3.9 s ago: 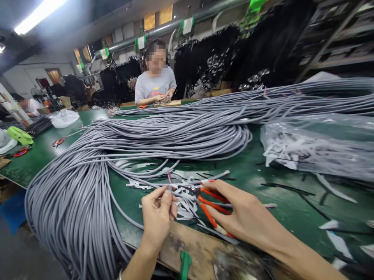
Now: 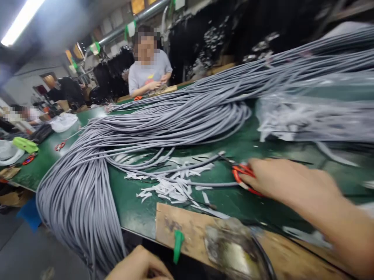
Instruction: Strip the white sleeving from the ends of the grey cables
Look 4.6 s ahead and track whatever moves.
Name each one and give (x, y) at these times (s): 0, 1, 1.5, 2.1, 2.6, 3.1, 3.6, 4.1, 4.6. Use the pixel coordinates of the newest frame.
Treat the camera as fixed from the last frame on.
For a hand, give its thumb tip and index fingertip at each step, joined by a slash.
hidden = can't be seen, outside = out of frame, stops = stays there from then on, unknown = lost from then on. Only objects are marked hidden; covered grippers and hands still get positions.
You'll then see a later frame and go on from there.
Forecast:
grey cable: (228, 184) (206, 170) (188, 166) (221, 227) (196, 179) (194, 197) (181, 186) (183, 189) (190, 193)
left hand: outside (158, 172)/(157, 163) (148, 190)/(160, 184) (181, 224)/(182, 214) (145, 188)/(148, 184) (191, 199)/(202, 197) (184, 184)/(187, 179) (185, 187)/(189, 182) (187, 192)/(197, 190)
right hand: (237, 171)/(258, 186) (204, 185)/(203, 195) (204, 182)/(198, 191) (195, 175)/(201, 187) (212, 176)/(226, 194) (193, 184)/(204, 191) (195, 177)/(194, 180) (194, 184)/(199, 202) (190, 190)/(195, 206)

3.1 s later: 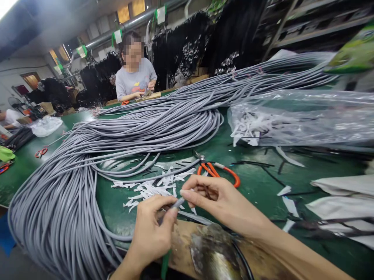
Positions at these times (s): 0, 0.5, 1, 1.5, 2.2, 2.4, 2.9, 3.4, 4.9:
grey cable: (178, 204) (165, 193) (168, 196) (174, 199) (164, 193) (167, 194) (164, 204) (172, 207) (169, 198)
left hand: (175, 208)/(184, 205) (167, 193)/(170, 187) (169, 196)/(173, 190) (171, 200)/(180, 197) (163, 191)/(169, 191) (165, 194)/(171, 192) (167, 199)/(170, 197) (171, 204)/(177, 202) (170, 198)/(174, 202)
right hand: (175, 194)/(186, 200) (177, 186)/(177, 187) (176, 192)/(182, 210) (173, 199)/(178, 215) (179, 190)/(183, 204) (177, 193)/(183, 206) (180, 195)/(183, 209) (179, 199)/(184, 217) (179, 192)/(185, 194)

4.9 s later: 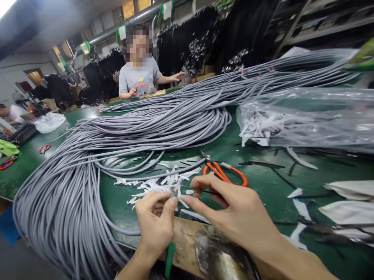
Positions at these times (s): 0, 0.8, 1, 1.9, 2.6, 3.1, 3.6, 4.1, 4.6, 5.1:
grey cable: (174, 197) (176, 194) (178, 196) (176, 197) (181, 201) (163, 191) (172, 199) (175, 202) (173, 205) (180, 213)
short black tube: hidden hidden hidden hidden hidden hidden hidden (211, 210) (210, 209) (226, 219)
left hand: (176, 196)/(180, 200) (180, 195)/(184, 195) (182, 196)/(186, 201) (179, 197)/(185, 205) (185, 195)/(190, 208) (169, 188)/(171, 194) (185, 198)/(177, 201) (173, 183)/(175, 208) (175, 195)/(180, 213) (186, 202)/(187, 207)
right hand: (186, 191)/(192, 193) (187, 188)/(189, 194) (186, 189)/(184, 200) (194, 186)/(196, 198) (191, 208)/(198, 215) (178, 199)/(175, 186) (181, 192)/(177, 197) (183, 193)/(180, 200) (182, 193)/(180, 203) (191, 195)/(184, 198)

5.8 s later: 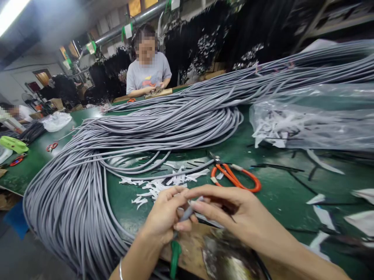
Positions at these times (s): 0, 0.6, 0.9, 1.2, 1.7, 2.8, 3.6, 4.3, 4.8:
grey cable: (188, 212) (183, 198) (184, 199) (185, 201) (182, 199) (185, 200) (189, 214) (187, 204) (181, 210)
short black tube: (230, 215) (221, 217) (228, 207) (222, 204) (226, 207) (222, 211) (225, 205) (227, 211) (226, 211)
left hand: (197, 190)/(191, 195) (202, 207)/(181, 194) (189, 201)/(187, 197) (188, 205)/(191, 197) (187, 200)/(188, 195) (194, 203)/(185, 190) (198, 211)/(203, 210) (192, 204)/(190, 203) (182, 199)/(183, 198)
right hand: (186, 200)/(178, 198) (201, 195)/(186, 199) (199, 188)/(194, 181) (190, 193)/(188, 181) (190, 195)/(182, 185) (192, 194)/(184, 183) (195, 193)/(198, 199) (192, 198)/(191, 200) (193, 200)/(180, 189)

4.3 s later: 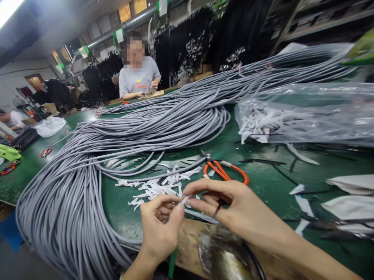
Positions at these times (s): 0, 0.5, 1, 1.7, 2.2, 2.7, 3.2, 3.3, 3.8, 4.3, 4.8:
grey cable: (181, 204) (175, 209) (178, 211) (180, 203) (183, 206) (184, 211) (185, 205) (181, 199) (169, 197) stops
left hand: (185, 203)/(184, 202) (176, 199)/(178, 198) (174, 195)/(174, 196) (183, 208)/(188, 207) (187, 207)/(195, 209) (182, 209)/(196, 211) (181, 207)/(197, 205) (177, 201)/(188, 198) (172, 195)/(181, 194) (173, 196)/(181, 194) (170, 193)/(179, 194)
right hand: (185, 197)/(184, 199) (186, 199)/(174, 189) (178, 209)/(171, 201) (186, 187)/(186, 194) (182, 191)/(195, 207) (180, 194)/(206, 214) (180, 188)/(208, 207) (181, 187)/(198, 204) (191, 193)/(189, 212) (188, 195)/(190, 214) (189, 192)/(191, 209)

